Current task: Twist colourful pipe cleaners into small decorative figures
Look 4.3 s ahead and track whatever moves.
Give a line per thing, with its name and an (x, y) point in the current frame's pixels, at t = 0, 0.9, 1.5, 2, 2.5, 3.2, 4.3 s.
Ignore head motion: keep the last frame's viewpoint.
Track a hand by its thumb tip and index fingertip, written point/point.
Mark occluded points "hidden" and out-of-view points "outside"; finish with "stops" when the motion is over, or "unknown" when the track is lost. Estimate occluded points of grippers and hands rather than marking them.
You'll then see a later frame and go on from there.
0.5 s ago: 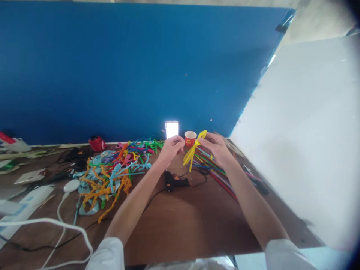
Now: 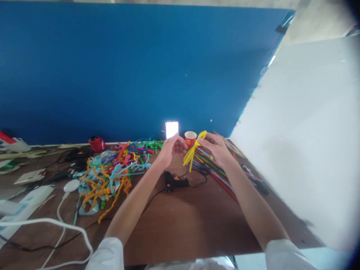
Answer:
left hand: (180, 133)/(184, 144) (184, 144)/(182, 143) (184, 145)/(182, 146) (186, 142)/(184, 143) (186, 143)/(180, 137) (197, 149)/(197, 145) (192, 147)/(190, 154)
right hand: (199, 140)/(197, 138) (197, 140)/(195, 137) (196, 141)/(194, 135) (196, 141)/(193, 136) (197, 140)/(193, 136) (199, 138)/(196, 138) (196, 143)/(194, 144)

